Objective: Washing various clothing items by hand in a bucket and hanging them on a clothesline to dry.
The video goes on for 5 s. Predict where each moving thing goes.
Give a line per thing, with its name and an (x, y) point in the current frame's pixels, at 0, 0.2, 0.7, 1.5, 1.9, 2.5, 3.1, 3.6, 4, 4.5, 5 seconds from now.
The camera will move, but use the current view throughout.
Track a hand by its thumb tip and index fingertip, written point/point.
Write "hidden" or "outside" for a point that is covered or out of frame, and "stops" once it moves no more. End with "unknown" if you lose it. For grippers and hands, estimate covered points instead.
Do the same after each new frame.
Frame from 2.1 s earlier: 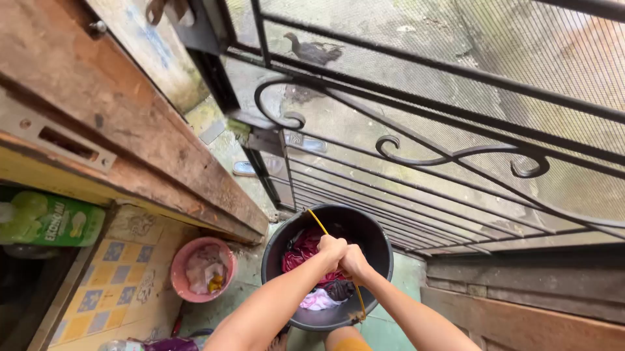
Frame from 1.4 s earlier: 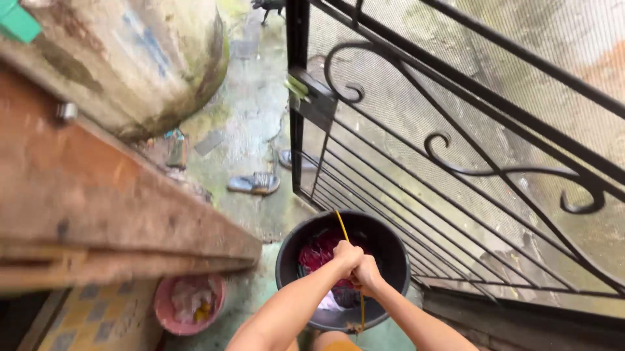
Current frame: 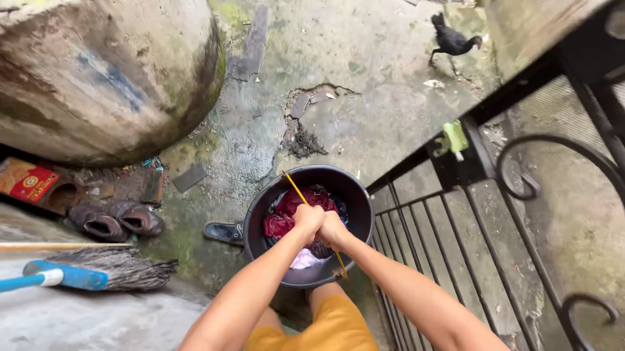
black plastic bucket with yellow handle: (309, 226) (319, 212) (339, 203) (339, 198) (327, 168) (279, 116) (280, 116) (300, 108) (321, 80) (340, 50) (346, 23)
left hand: (318, 208)/(315, 213) (324, 198)/(321, 203) (353, 189)/(349, 191) (360, 187)/(356, 188) (343, 159)/(339, 161) (301, 113)/(298, 119) (287, 107)/(282, 113) (310, 101)/(307, 109) (332, 75)/(329, 82) (345, 45)/(340, 53) (361, 15)/(356, 23)
right hand: (312, 220)/(318, 231) (318, 211)/(323, 221) (348, 199)/(353, 209) (354, 195)/(358, 203) (334, 161)/(333, 170) (292, 119)/(292, 126) (277, 111)/(273, 115) (302, 96)/(300, 102) (328, 72)/(329, 77) (335, 45)/(334, 51) (354, 16)/(360, 18)

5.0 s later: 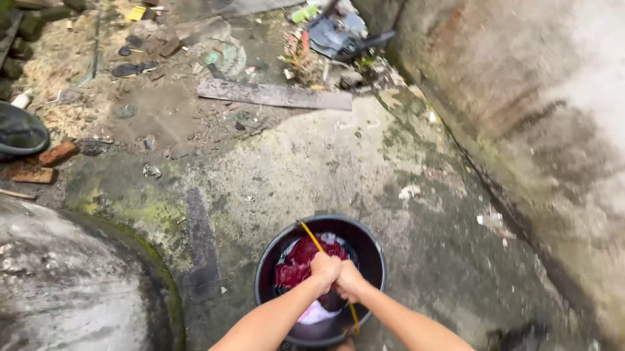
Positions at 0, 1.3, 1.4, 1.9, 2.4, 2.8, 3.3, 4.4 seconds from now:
black plastic bucket with yellow handle: (320, 281) (249, 136) (240, 131) (206, 81) (206, 34) (207, 6) outside outside
left hand: (332, 257)/(328, 260) (263, 121)/(262, 128) (254, 117)/(252, 123) (200, 77)/(202, 85) (205, 30)/(206, 38) (209, 2)/(210, 10) outside outside
right hand: (327, 269)/(338, 279) (257, 129)/(261, 135) (248, 123)/(255, 126) (195, 82)/(200, 86) (197, 28)/(204, 27) outside outside outside

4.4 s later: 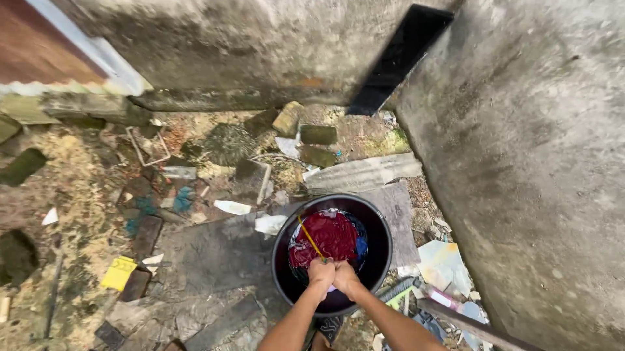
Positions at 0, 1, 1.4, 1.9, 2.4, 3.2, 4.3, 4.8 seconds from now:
maroon shorts with dark waistband: (325, 238) (325, 238) (329, 242) (321, 251) (316, 247) (330, 246) (331, 241) (343, 261)
left hand: (332, 258)/(329, 262) (316, 258)/(316, 250) (332, 250)/(342, 233) (305, 271)/(305, 260) (337, 271)/(335, 265) (327, 258)/(316, 240) (326, 244)/(326, 236) (317, 226)/(318, 225)
right hand: (325, 268)/(327, 275) (357, 280)/(363, 278) (346, 256)/(358, 252) (312, 292)/(310, 284) (358, 259)/(349, 256) (346, 268)/(351, 264) (338, 248)/(348, 240) (383, 273)/(385, 269)

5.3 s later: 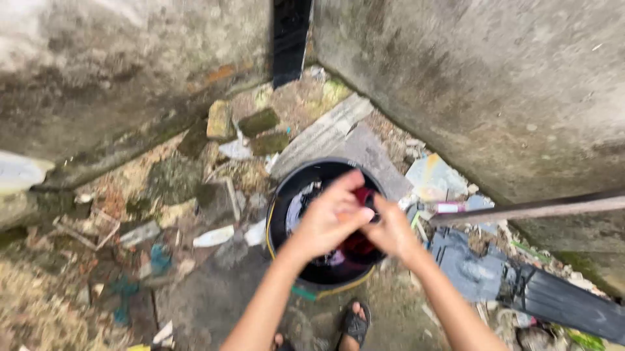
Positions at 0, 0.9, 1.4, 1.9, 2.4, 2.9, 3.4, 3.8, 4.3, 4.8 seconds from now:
maroon shorts with dark waistband: (359, 229) (370, 218) (369, 205) (346, 246) (356, 233) (350, 221) (346, 189) (378, 244) (341, 230) (373, 209)
left hand: (357, 215)/(354, 191) (367, 216)/(371, 195) (375, 267)/(343, 173) (336, 222)/(351, 217) (372, 236)/(366, 218) (368, 237)/(354, 199) (364, 196)/(358, 177) (383, 257)/(401, 256) (339, 248)/(353, 252) (309, 197)/(323, 187)
right hand: (358, 219)/(358, 196) (371, 255)/(418, 190) (370, 202)/(387, 165) (378, 163)/(336, 153) (339, 190)/(341, 183) (341, 187)/(351, 164) (419, 205)/(376, 188) (374, 196)/(335, 190) (338, 247)/(335, 218) (412, 209)/(421, 184)

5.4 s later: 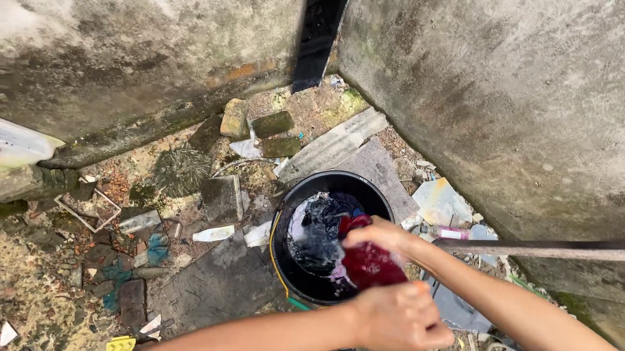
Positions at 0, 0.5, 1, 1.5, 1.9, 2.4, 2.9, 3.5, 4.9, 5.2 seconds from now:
maroon shorts with dark waistband: (371, 261) (359, 271) (370, 264) (413, 215) (400, 208) (478, 195) (434, 224) (434, 224) (382, 241) (368, 275)
left hand: (428, 336)/(430, 329) (406, 324)/(409, 316) (401, 327)/(404, 321) (435, 236)/(401, 164) (411, 187)/(383, 123) (544, 174)/outside outside outside (209, 229)/(198, 209) (111, 101)/(120, 92)
right hand: (347, 238)/(347, 240) (333, 253)/(337, 249) (349, 241)/(356, 241) (403, 167)/(409, 176) (470, 218)/(468, 139) (606, 47)/outside (487, 171)/(501, 132) outside unknown

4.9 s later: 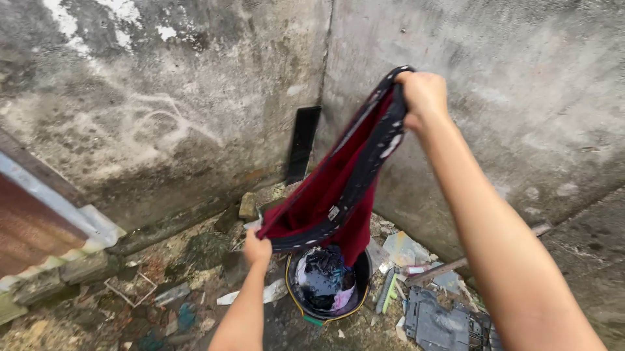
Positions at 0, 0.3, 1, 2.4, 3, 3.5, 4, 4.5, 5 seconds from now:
maroon shorts with dark waistband: (337, 190) (338, 212) (385, 219) outside outside hidden hidden hidden outside
left hand: (266, 231)/(259, 223) (230, 175)/(232, 172) (287, 168)/(282, 173) outside unknown
right hand: (394, 78)/(395, 80) (453, 143)/(446, 130) (545, 183)/(549, 171) unknown

